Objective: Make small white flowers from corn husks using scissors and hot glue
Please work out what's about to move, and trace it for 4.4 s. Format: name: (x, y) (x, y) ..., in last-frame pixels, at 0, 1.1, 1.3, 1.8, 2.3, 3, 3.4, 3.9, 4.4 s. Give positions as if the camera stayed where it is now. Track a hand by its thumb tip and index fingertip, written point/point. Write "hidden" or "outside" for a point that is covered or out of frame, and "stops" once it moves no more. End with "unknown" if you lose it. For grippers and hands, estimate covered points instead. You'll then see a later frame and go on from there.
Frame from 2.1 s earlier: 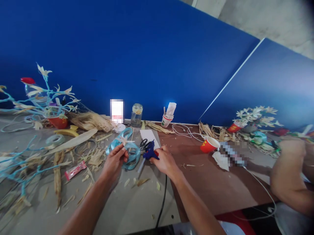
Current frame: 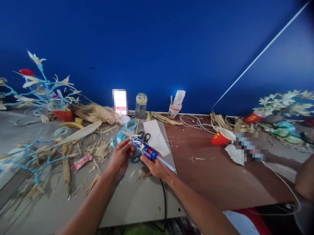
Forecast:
blue hot glue gun: (149, 152) (149, 153) (148, 153) (150, 153) (150, 153) (150, 153) (150, 153) (160, 144) (154, 149)
right hand: (142, 156)/(143, 155) (142, 157)/(144, 160) (142, 157)/(143, 160) (143, 157)/(143, 158) (143, 157)/(143, 158) (143, 157)/(144, 158) (144, 157)/(144, 158) (155, 154)/(156, 147) (158, 157)/(159, 150)

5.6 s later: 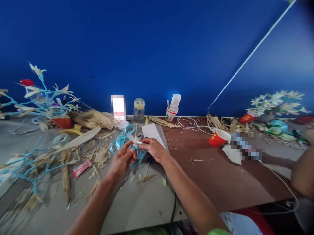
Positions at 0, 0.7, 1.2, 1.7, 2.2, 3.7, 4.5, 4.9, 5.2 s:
right hand: (138, 146)/(138, 147) (136, 144)/(135, 145) (135, 144)/(134, 145) (132, 147)/(131, 146) (136, 143)/(138, 145) (134, 149)/(135, 148) (133, 148)/(131, 149) (137, 145)/(134, 148) (135, 147)/(132, 150)

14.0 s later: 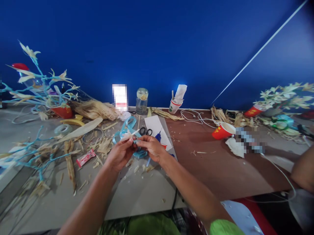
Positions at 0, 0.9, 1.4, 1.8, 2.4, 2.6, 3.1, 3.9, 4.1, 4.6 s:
left hand: (136, 139)/(135, 139) (136, 139)/(132, 144) (138, 138)/(135, 142) (138, 139)/(139, 136) (138, 141)/(136, 141) (139, 141)/(136, 142) (136, 140)/(138, 139) (139, 141)/(136, 146) (139, 142)/(138, 146) (140, 143)/(137, 143)

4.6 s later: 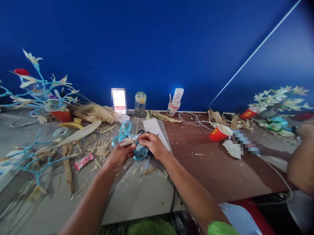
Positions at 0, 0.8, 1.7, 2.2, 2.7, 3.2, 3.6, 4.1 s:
blue hot glue gun: (159, 148) (159, 148) (159, 148) (159, 148) (155, 149) (176, 143) (163, 150) (156, 154)
light blue ribbon: (127, 136) (132, 142) (130, 143) stops
right hand: (139, 142)/(138, 141) (159, 144)/(160, 140) (148, 135)/(141, 133) (145, 130)/(138, 126) (158, 157)/(158, 144) (170, 148)/(166, 143) (157, 157)/(153, 156) (150, 162)/(150, 158)

